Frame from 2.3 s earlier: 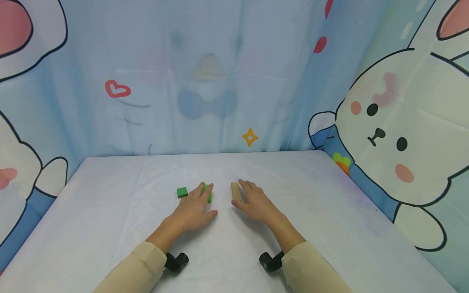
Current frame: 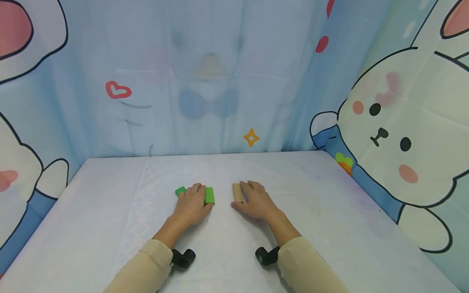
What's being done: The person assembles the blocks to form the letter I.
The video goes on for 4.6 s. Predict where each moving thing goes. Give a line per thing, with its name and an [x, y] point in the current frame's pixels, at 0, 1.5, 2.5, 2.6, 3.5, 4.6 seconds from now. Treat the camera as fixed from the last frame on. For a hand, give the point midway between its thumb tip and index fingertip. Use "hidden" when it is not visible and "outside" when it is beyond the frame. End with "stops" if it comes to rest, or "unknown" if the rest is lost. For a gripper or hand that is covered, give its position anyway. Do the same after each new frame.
light green rectangular block: [210, 195] [210, 197] [213, 205] [213, 207] [216, 220] [218, 228]
left hand: [223, 193] [223, 195] [226, 202] [226, 204] [229, 217] [231, 224]

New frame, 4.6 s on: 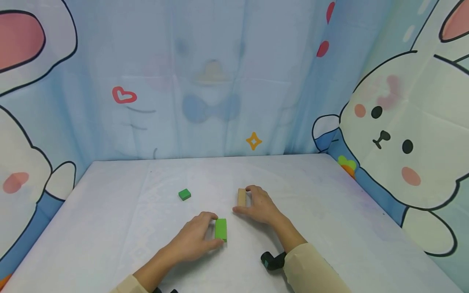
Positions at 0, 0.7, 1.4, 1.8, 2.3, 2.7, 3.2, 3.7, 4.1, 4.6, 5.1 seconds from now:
light green rectangular block: [221, 230] [222, 235] [223, 241] [225, 244] [225, 249] stops
left hand: [234, 226] [235, 232] [236, 238] [238, 242] [238, 247] [237, 246] [237, 251] stops

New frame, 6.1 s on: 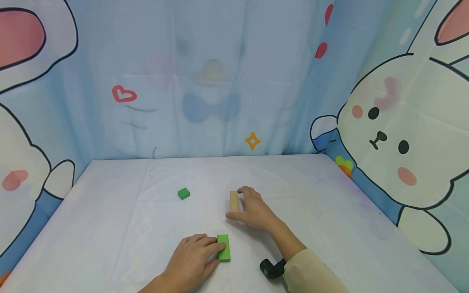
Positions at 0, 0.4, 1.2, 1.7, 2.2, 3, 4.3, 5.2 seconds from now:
natural wood rectangular block: [234, 202] [233, 203] [229, 204] [227, 206] [226, 207] [225, 209] [223, 216] [223, 216]

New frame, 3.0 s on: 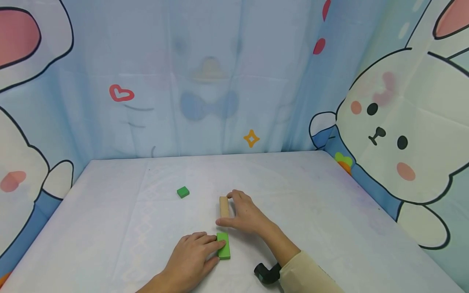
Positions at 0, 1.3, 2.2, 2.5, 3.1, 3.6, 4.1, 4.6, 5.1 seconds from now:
natural wood rectangular block: [224, 208] [222, 214] [222, 215] [222, 216] stops

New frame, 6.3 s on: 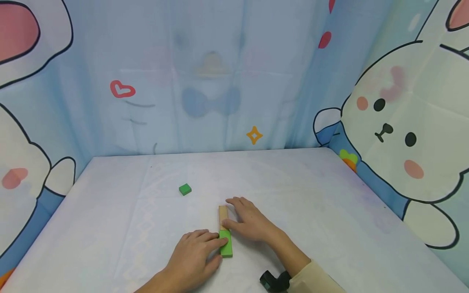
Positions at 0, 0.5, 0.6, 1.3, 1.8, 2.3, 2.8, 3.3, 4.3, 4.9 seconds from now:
left hand: [239, 245] [239, 245] [239, 244] [239, 244] [238, 244] [229, 238] [209, 221] [200, 214] [192, 199] [189, 193]
right hand: [238, 209] [238, 216] stops

